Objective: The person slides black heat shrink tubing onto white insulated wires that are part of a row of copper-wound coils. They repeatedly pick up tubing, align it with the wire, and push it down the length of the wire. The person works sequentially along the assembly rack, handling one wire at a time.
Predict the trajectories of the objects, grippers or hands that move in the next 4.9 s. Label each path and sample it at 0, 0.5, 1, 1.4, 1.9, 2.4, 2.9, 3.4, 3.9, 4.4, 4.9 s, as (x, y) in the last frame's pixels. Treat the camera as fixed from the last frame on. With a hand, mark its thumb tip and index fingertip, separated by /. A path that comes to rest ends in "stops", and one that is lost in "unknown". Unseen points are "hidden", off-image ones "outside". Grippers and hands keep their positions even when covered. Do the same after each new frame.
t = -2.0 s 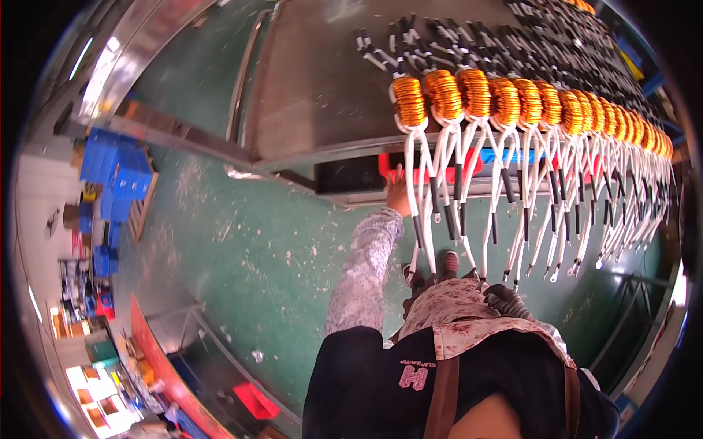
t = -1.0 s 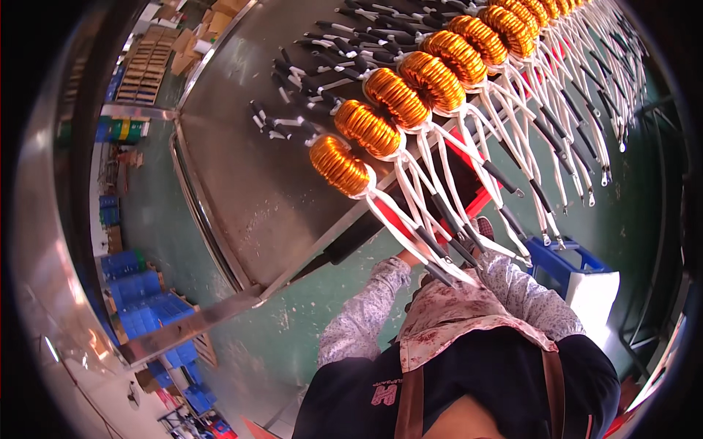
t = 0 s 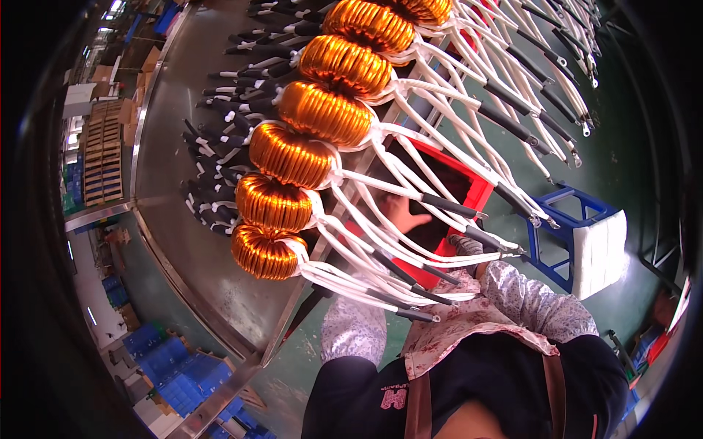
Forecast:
red plastic bin: (417, 209) (416, 211) (418, 206) (411, 212) (409, 210) (409, 210) (408, 209) (409, 207) (402, 202) (397, 203) (390, 187)
left hand: (426, 218)/(410, 182) (401, 230)/(382, 193) (413, 215)/(406, 182) (436, 238)/(424, 188) (419, 222)/(415, 194) (422, 238)/(418, 203) (426, 241)/(421, 208) (420, 236)/(407, 215) unknown
right hand: (444, 234)/(441, 235) (442, 241)/(440, 240) (438, 249)/(436, 243) (427, 253)/(435, 240) (426, 256)/(429, 246) (425, 256)/(430, 243) (424, 252)/(430, 239) (424, 247)/(432, 247) (430, 233)/(425, 230) (425, 230)/(421, 231) (447, 234)/(445, 225)

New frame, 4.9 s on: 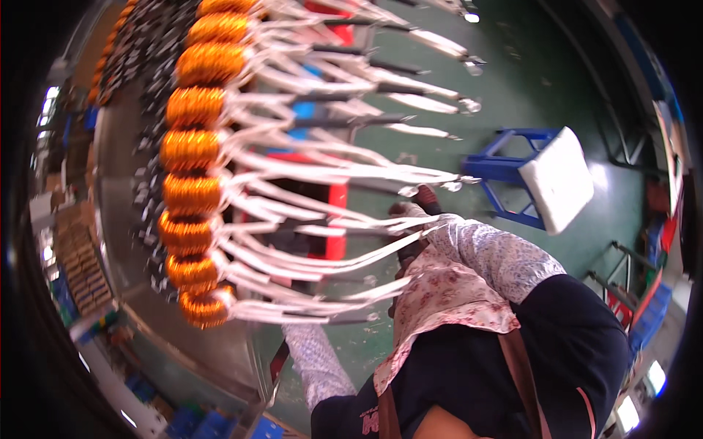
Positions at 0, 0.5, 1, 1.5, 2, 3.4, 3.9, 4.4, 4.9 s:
blue stool with white cushion: (532, 178) (529, 171) (519, 188) (496, 239) hidden hidden hidden hidden hidden
bunch of black heat shrink tubes: hidden hidden hidden hidden hidden (404, 318) (411, 306) (415, 301) (418, 292)
right hand: (391, 227)/(388, 220) (519, 163)/(516, 153) (521, 220)/(518, 217) (462, 272)/(463, 270) (468, 212)/(469, 212) (403, 331)/(370, 311) (404, 311)/(384, 303) (405, 307)/(388, 302) (400, 283)/(391, 280)

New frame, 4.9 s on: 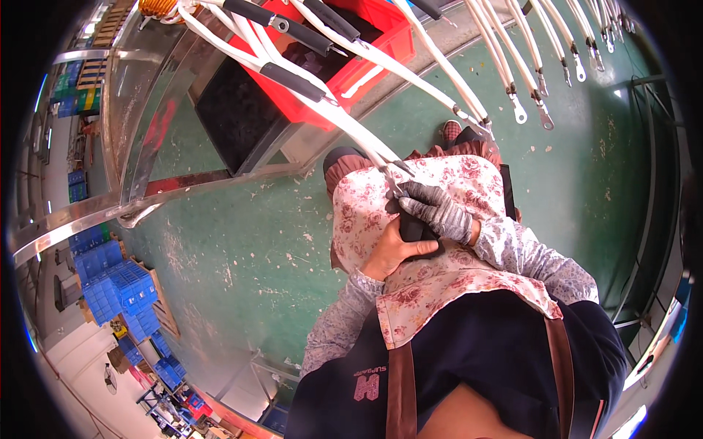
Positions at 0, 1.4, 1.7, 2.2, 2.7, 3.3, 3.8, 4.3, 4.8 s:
bunch of black heat shrink tubes: (415, 228) (407, 230) (408, 220) (416, 223) (423, 219) (352, 161) (333, 150) stops
black heat shrink tube: hidden hidden hidden hidden hidden (451, 195) (449, 199) (426, 173) (424, 179)
white insulated coil wire: (345, 123) (345, 123) (345, 123) (345, 123) (345, 123) (362, 115) (356, 115) (348, 110) (350, 118)
left hand: (436, 244)/(431, 216) (437, 237)/(431, 206) (424, 223)/(425, 204) (438, 236)/(439, 213) (440, 239)/(438, 214) (391, 165)/(377, 134) (355, 143)/(341, 111) (362, 142)/(344, 120) (353, 149)/(338, 120)
right hand: (404, 203)/(394, 194) (408, 226)/(393, 199) (432, 175)/(408, 169) (411, 232)/(403, 205) (428, 214)/(425, 197) (456, 186)/(432, 187) (449, 200)/(431, 185) (418, 176)/(417, 163) (425, 183)/(411, 183)

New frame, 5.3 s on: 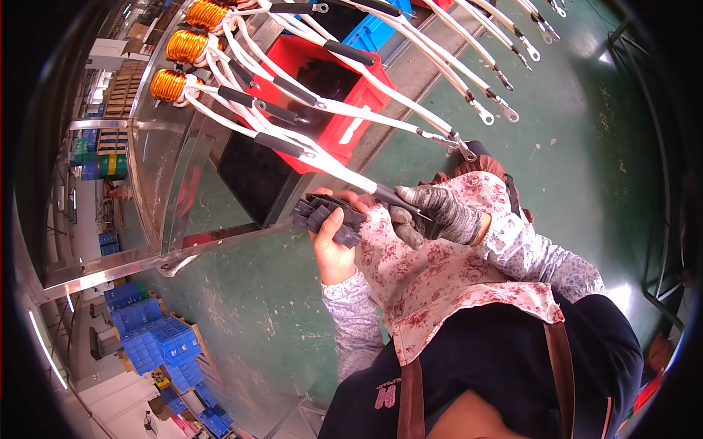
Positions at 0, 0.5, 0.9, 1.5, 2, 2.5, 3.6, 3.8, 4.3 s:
bunch of black heat shrink tubes: (328, 218) (359, 232) (370, 232) (388, 235) (341, 199) (360, 160) (355, 164) stops
black heat shrink tube: hidden hidden hidden hidden (441, 205) (442, 191) (422, 181) (412, 178) (415, 183)
white insulated coil wire: (334, 168) (318, 163) stops
white insulated coil wire: (376, 117) (376, 117) (376, 117) (376, 117) (376, 117) (371, 141) (360, 145) stops
left hand: (338, 212)/(327, 190) (370, 229)/(361, 212) (391, 229)/(380, 212) (410, 238)/(399, 218) (361, 188)/(354, 172) (369, 149)/(365, 136) (370, 155)/(368, 147) (367, 157)/(366, 149) (363, 157)/(360, 148)
right hand: (407, 189)/(396, 213) (417, 194)/(409, 202) (402, 230)/(399, 203) (411, 227)/(409, 212) (452, 186)/(444, 184) (454, 187)/(434, 197) (411, 187)/(422, 177) (416, 171)/(412, 196) (415, 160)/(417, 190)

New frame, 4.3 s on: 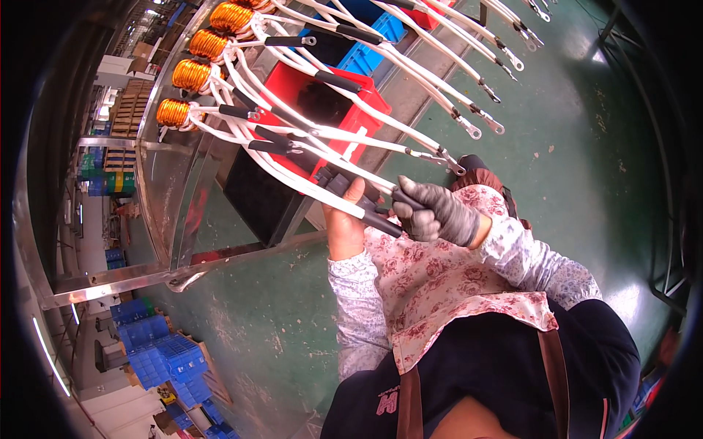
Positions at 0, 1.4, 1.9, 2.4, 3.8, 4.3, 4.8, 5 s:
bunch of black heat shrink tubes: (347, 187) (342, 189) (315, 248) (377, 205) (337, 196) stops
black heat shrink tube: (408, 201) (393, 198) (380, 192) stops
black heat shrink tube: hidden hidden hidden hidden (422, 216) (403, 209) (397, 202) (397, 202)
white insulated coil wire: (351, 168) (338, 165) stops
white insulated coil wire: (368, 142) (368, 142) (368, 142) (368, 142) (349, 169) stops
left hand: (358, 179)/(357, 170) (356, 181)/(352, 172) (335, 237)/(316, 221) (406, 199)/(395, 185) (354, 180)/(343, 164) (353, 182)/(350, 167) stops
right hand: (407, 179)/(410, 208) (399, 184)/(395, 212) (405, 198)/(405, 176) (450, 173)/(436, 170) (437, 201)/(420, 224) (401, 194)/(403, 213) (384, 206)/(397, 203) (396, 175)/(397, 212)

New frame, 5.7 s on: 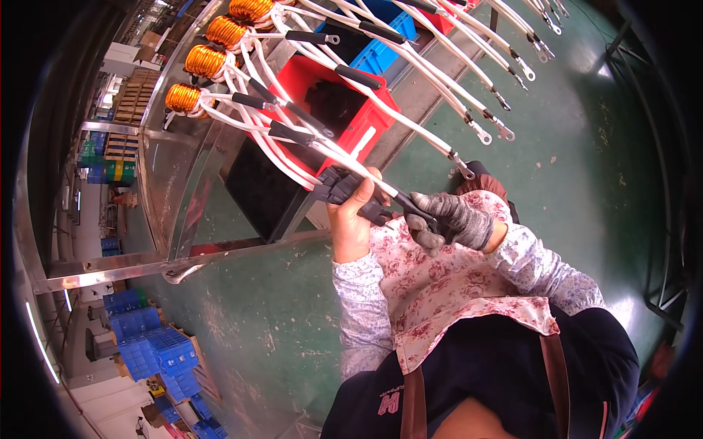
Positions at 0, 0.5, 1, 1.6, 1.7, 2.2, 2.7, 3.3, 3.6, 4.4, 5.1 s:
bunch of black heat shrink tubes: (349, 193) (342, 192) (349, 190) (348, 221) (352, 221) (387, 210) (397, 229) (421, 253) (446, 270) (452, 284) (447, 273)
black heat shrink tube: (413, 209) (399, 199) (407, 201) (418, 163) stops
white insulated coil wire: (357, 168) (349, 162) (353, 165) (369, 144) stops
left hand: (366, 176)/(370, 171) (360, 178)/(362, 170) (367, 175)/(370, 170) (360, 212)/(350, 193) (365, 212)/(358, 191) (405, 203)/(392, 179) (416, 229)/(407, 203) (442, 261)/(434, 233) (465, 290)/(467, 258) (469, 297)/(472, 271) (465, 292)/(464, 249)
right hand: (415, 182)/(414, 217) (399, 182)/(394, 209) (413, 184)/(404, 209) (413, 194)/(417, 171) (410, 206)/(415, 171) (426, 203)/(429, 184) (436, 257)/(438, 245) (436, 248)/(434, 235) (440, 264)/(421, 252) (456, 279)/(434, 269) (464, 242)/(451, 223)

